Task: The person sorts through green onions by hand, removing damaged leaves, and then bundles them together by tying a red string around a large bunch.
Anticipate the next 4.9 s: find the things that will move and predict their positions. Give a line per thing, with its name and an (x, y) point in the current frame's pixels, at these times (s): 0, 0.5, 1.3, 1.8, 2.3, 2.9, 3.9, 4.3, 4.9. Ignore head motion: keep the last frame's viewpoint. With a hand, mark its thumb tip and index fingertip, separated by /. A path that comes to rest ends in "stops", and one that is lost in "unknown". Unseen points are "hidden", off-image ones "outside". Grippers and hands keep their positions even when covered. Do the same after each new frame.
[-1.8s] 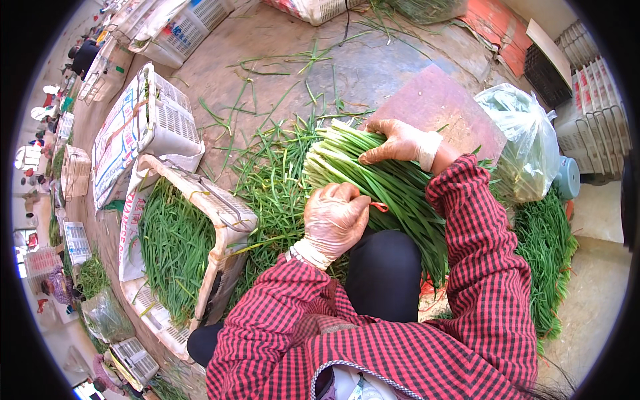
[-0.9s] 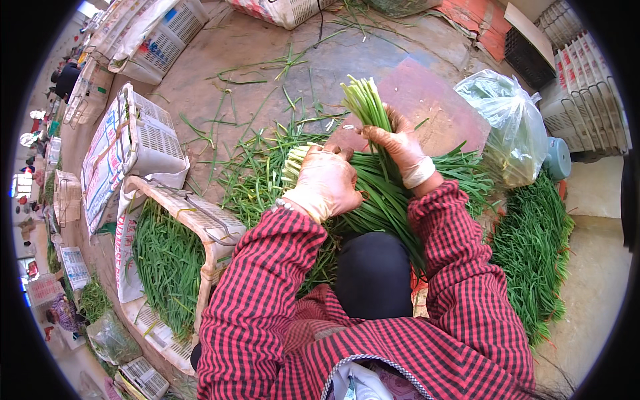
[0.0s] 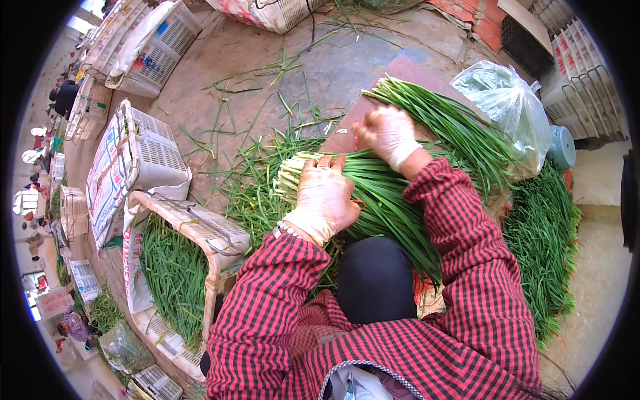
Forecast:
large bundle of green onions: (370, 190) (366, 192) (376, 202) (374, 203) (374, 201) (373, 203) (383, 205) (373, 208) (376, 224)
red string: (356, 203) (355, 218) (356, 191) (356, 187) (361, 187) (361, 183) (348, 209) (349, 207) (356, 228)
left hand: (351, 202)/(343, 194) (345, 226)/(345, 221) (355, 200)/(355, 206) (355, 197)/(354, 202) (359, 201)/(358, 205) (359, 193)/(355, 200) (304, 188)/(308, 180) (239, 176)/(238, 170) (319, 181)/(316, 174)
right hand: (360, 127)/(371, 118) (360, 141)/(357, 134) (359, 182)/(353, 174) (361, 181)/(354, 173) (362, 181)/(354, 173) (366, 191)/(355, 170) (357, 189)/(357, 185) (360, 189)/(358, 185) (357, 217)/(361, 218)

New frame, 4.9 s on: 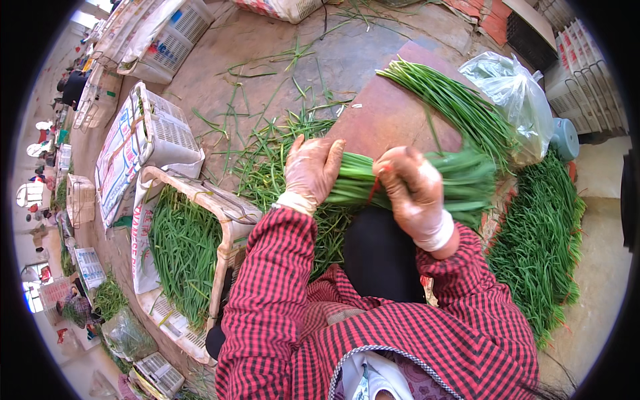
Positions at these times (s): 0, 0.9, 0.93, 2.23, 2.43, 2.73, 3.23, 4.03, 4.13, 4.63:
large bundle of green onions: (395, 182) (430, 149) (432, 146) (268, 103) (348, 28) (424, 119) (427, 122) (422, 127) (423, 128) (431, 128)
red string: (378, 180) hidden hidden (360, 152) (321, 144) (371, 152) (387, 168) (383, 180) stops
left hand: (341, 145)/(336, 141) (370, 176)/(374, 131) (374, 176)/(376, 133) (364, 175)/(350, 146) (364, 168)/(334, 133) (356, 190)/(335, 144) (377, 186)/(355, 123) (375, 185)/(361, 133) stops
right hand: (380, 170)/(383, 170) (381, 172)/(382, 172) (382, 157)/(382, 158) (345, 175)/(356, 128) (348, 183)/(353, 142) (385, 187)/(384, 170) (418, 176)/(408, 201) (461, 113)/(463, 113) (467, 116)/(467, 116) (523, 184)/(525, 183)

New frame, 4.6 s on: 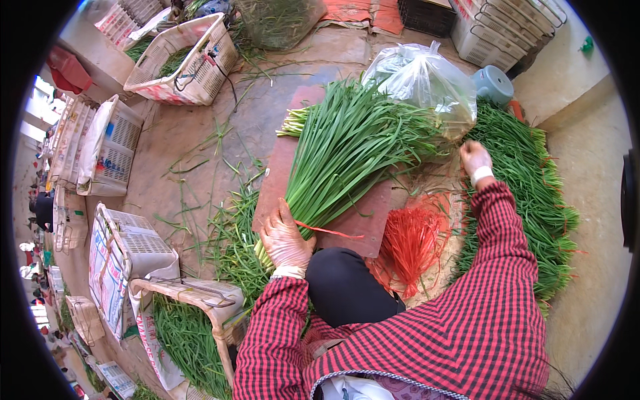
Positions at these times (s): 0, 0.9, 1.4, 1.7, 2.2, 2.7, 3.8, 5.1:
large bundle of green onions: (338, 162) (335, 170) (331, 168) (337, 171) (284, 177) (189, 272) (210, 314) (214, 315)
red string: (320, 230) (311, 231) (299, 221) (307, 226) (275, 240) (258, 351) (279, 384) (280, 372)
left hand: (313, 234)/(280, 198) (307, 237)/(277, 199) (313, 234)/(272, 193) (317, 239)/(281, 203) (285, 245)/(274, 221) (208, 319)/(200, 302) (223, 352)/(218, 342) (221, 355)/(219, 343)
right hand: (460, 156)/(462, 153) (376, 194)/(376, 172) (313, 224)/(312, 237) (314, 211)/(324, 240) (317, 212)/(311, 215) (210, 292)/(205, 267) (215, 326)/(210, 311) (187, 315)/(192, 313)

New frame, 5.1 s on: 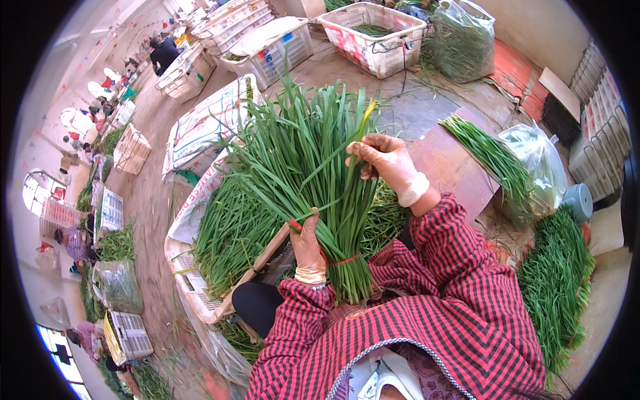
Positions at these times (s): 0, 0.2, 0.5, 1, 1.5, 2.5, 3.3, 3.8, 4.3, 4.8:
large bundle of green onions: (320, 190) (306, 192) (281, 207) (352, 190) (342, 175) (429, 136) (571, 320) (557, 293) stops
red string: (344, 261) (333, 245) (312, 253) (355, 236) (353, 259) (467, 145) (575, 348) (566, 355) hidden hidden
bundle of red strings: (481, 255) (481, 255) (481, 255) (481, 255) (481, 255) (481, 255) (481, 255) (457, 264) (484, 250) (479, 248)
yellow-tipped onion leaf: (358, 145) (377, 151) (372, 257) hidden hidden hidden hidden hidden hidden hidden
left hand: (308, 213)/(308, 208) (293, 205)/(288, 203) (281, 209)/(273, 207) (312, 206)/(318, 206) (335, 192)/(327, 184) (371, 151)/(394, 136) (363, 159)/(376, 158) (349, 178)/(352, 174) (466, 289)/(462, 282) (460, 142)/(463, 140)
right hand: (356, 144)/(351, 150) (400, 131)/(386, 134) (372, 210)/(369, 174) (347, 233)/(342, 212) (339, 171)/(351, 142) (430, 212)/(432, 168) (562, 336)/(567, 348) (465, 272)/(464, 276) (466, 288)/(464, 285) (503, 227)/(508, 221)

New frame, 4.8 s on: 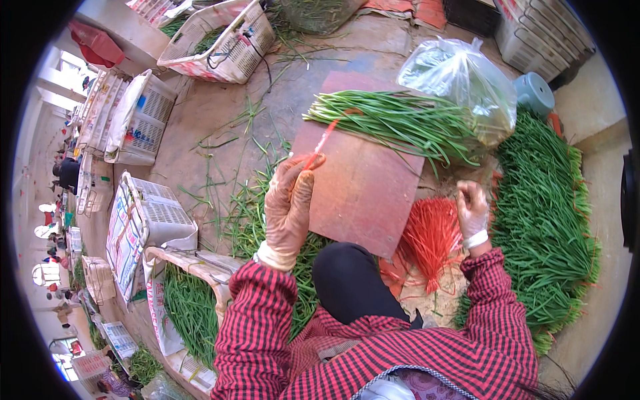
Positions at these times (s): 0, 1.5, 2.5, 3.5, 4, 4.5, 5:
small bunch of green onions: (390, 118) (381, 235) (324, 159) hidden hidden hidden hidden
red string: (322, 142) (358, 134) stops
bunch of untrimmed green onions: hidden hidden hidden (191, 322) (192, 322) (188, 324) (186, 339)
left hand: (319, 175)/(326, 162) (326, 205)/(330, 180) (209, 368)/(205, 365) (232, 395)/(227, 399) (230, 394)/(226, 399) (230, 395)/(226, 399) (192, 364)/(188, 350)
right hand: (456, 199)/(460, 188) (290, 240)/(275, 172) (278, 211)/(262, 196) (200, 335)/(183, 320) (202, 334)/(192, 321) (196, 333)/(190, 322) (195, 345)/(186, 335)

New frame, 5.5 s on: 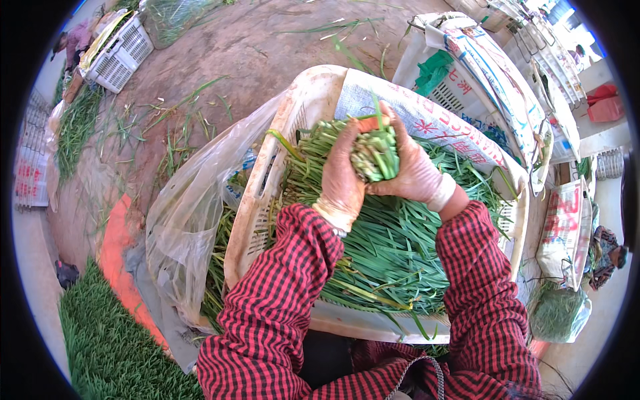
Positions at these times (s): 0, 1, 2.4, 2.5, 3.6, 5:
bunch of untrimmed green onions: (378, 158) (584, 341) (455, 394) (459, 396) outside outside
left hand: (349, 119)/(380, 119) (438, 194)/(418, 146) (465, 395)/outside (463, 399)/outside outside outside

